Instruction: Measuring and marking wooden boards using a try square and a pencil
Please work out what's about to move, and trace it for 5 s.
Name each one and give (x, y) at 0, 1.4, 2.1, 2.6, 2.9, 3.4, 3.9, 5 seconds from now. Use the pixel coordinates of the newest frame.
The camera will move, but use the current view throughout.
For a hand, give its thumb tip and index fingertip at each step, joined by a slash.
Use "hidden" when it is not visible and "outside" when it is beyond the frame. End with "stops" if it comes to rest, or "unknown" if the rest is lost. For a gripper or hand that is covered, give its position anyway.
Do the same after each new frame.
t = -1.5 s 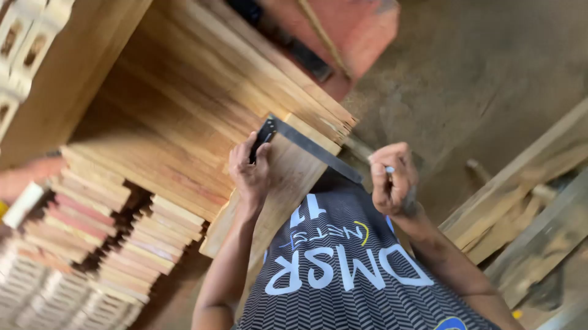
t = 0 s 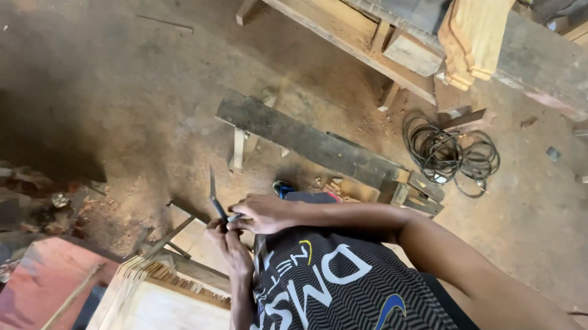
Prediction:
try square with black handle: (216, 202) (137, 208) outside outside outside outside outside outside
light blue pen: (233, 218) (173, 199) outside outside outside outside outside outside
wooden board with scalloped, mortised edge: (175, 312) (175, 312) outside outside outside outside outside outside
left hand: (228, 229)/(226, 223) outside outside outside outside outside outside outside
right hand: (230, 229)/(237, 221) (143, 213)/(153, 207) outside outside outside outside outside outside

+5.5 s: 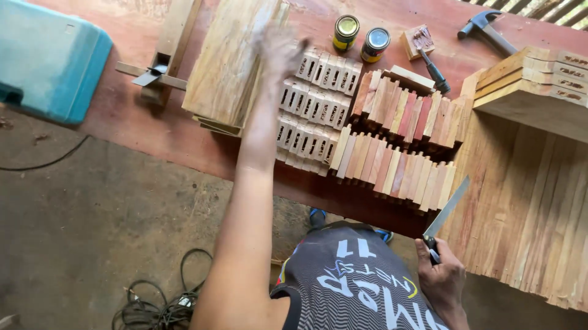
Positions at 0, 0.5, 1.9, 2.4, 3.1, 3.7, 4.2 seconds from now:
try square with black handle: (443, 215) (437, 214) outside outside outside outside outside
light blue pen: (434, 255) (428, 249) outside outside outside outside outside
wooden board with scalloped, mortised edge: (230, 60) (229, 57) (417, 165) (517, 206) (500, 228) (525, 251) (535, 261)
left hand: (311, 41)/(303, 36) outside (425, 221)/(476, 158) (533, 256)/outside (528, 249)/(559, 243) outside outside
right hand: (420, 243)/(425, 245) (415, 234)/(420, 237) (555, 327)/(555, 321) outside outside outside outside

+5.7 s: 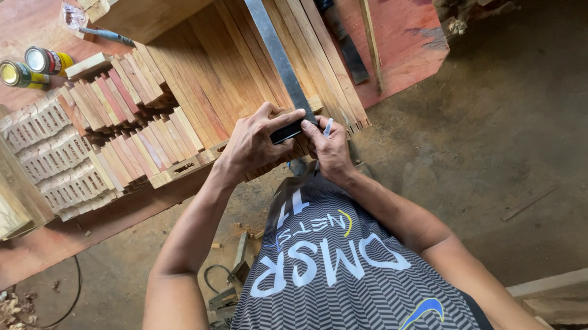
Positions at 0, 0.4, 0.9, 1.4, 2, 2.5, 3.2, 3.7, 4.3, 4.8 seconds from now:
try square with black handle: (287, 73) (286, 72) (287, 72) (278, 71) (277, 68) (277, 69) (276, 68) (448, 105) (447, 92) (475, 77)
light blue pen: (326, 131) (328, 131) (339, 130) (344, 128) (322, 126) (329, 127) (322, 122) (414, 175) (424, 172) (453, 161)
wooden board with scalloped, mortised edge: (237, 147) (237, 147) (239, 147) (228, 149) (223, 149) (223, 148) (220, 148) (231, 144) (223, 148) (215, 161)
left hand: (290, 141)/(302, 113) (291, 141)/(303, 114) (291, 143)/(306, 114) (284, 142)/(300, 116) (284, 140)/(300, 112) (281, 140)/(298, 113) (281, 140)/(294, 102) (226, 164)/(227, 130) (202, 140)/(238, 146) (236, 161)/(236, 163)
right hand: (303, 122)/(299, 126) (301, 122)/(298, 125) (311, 129)/(314, 125) (341, 126)/(337, 122) (318, 131)/(314, 121) (325, 129)/(318, 123) (302, 117)/(308, 135) (429, 151)/(423, 155) (437, 147)/(432, 154) (460, 133)/(461, 131)

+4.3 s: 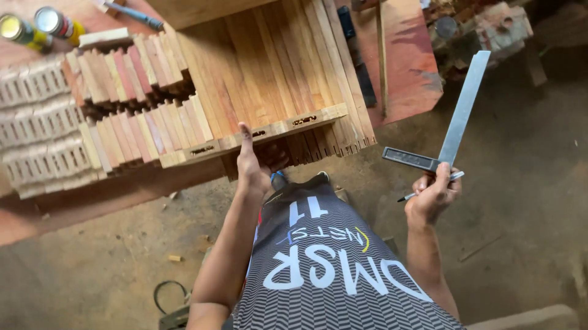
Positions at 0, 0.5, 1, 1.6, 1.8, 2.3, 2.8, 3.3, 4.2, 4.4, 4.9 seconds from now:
try square with black handle: (459, 119) (485, 109) (502, 157) (359, 155) (332, 147) (327, 111) (334, 103) (343, 93) stops
light blue pen: (432, 186) (459, 178) (492, 187) (395, 168) (368, 159) (369, 143) (371, 140) (391, 122) (372, 92) stops
wooden board with scalloped, mortised edge: (255, 136) (245, 147) (271, 141) (259, 140) (250, 121) (260, 110) (268, 95) (274, 93) stops
left hand: (244, 122)/(264, 139) (267, 150)/(262, 153) (268, 140)/(280, 140) (267, 148)/(268, 132) (312, 147)/(313, 108) (302, 101)/(308, 90) (310, 88)/(310, 74) (316, 91)/(319, 77) stops
right hand: (446, 165)/(440, 171) (467, 155)/(467, 154) (457, 169)/(479, 164) (374, 158)/(374, 156) (343, 147)/(340, 143) (354, 141)/(351, 149) (357, 136)/(354, 147) (376, 117)/(370, 120) (375, 93)/(370, 95) stops

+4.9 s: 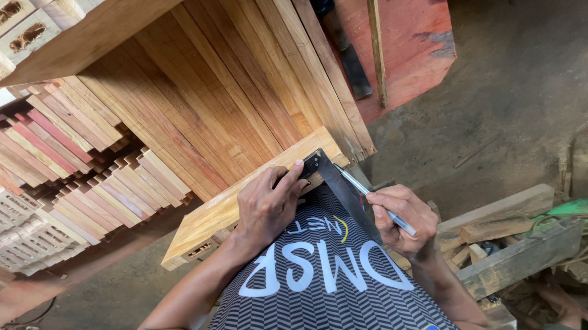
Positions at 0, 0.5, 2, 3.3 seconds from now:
try square with black handle: (338, 183) (339, 184) (457, 247) (390, 200)
light blue pen: (375, 200) (384, 208) (415, 282) (385, 254)
wooden board with scalloped, mortised edge: (254, 200) (254, 201) (258, 244) (254, 202)
left hand: (303, 180)/(303, 165) (303, 182)/(303, 166) (290, 244)/(272, 220) (241, 197)/(238, 181)
right hand: (379, 205)/(370, 200) (386, 212)/(377, 208) (403, 263)/(406, 249) (386, 236)/(387, 235)

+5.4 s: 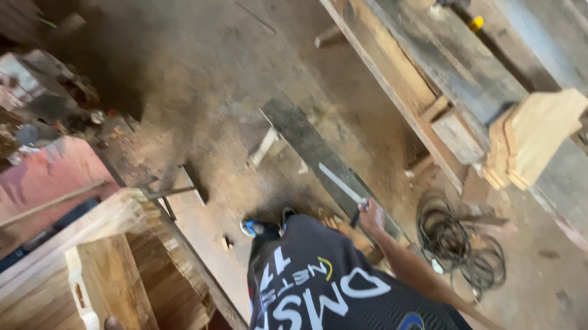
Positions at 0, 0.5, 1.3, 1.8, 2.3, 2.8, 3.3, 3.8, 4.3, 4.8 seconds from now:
try square with black handle: (347, 190) (298, 172) (226, 140) (205, 135) (174, 134) (132, 128) (67, 176) (52, 236) (90, 258) (82, 261)
light blue pen: (364, 207) (318, 184) (252, 148) (230, 130) (194, 124) (188, 126) (123, 163) (49, 221) (121, 227) (106, 210)
wooden board with scalloped, mortised edge: hidden hidden (121, 322) (130, 322) outside outside (117, 313) outside (80, 327) (86, 318)
right hand: (361, 205)/(363, 203) (316, 185)/(318, 182) (245, 149)/(249, 147) (225, 136)/(227, 130) (190, 130)/(193, 126) (167, 127)/(167, 125) (101, 168)/(93, 156) (47, 245)/(56, 231) (121, 239)/(128, 235) (106, 218)/(110, 218)

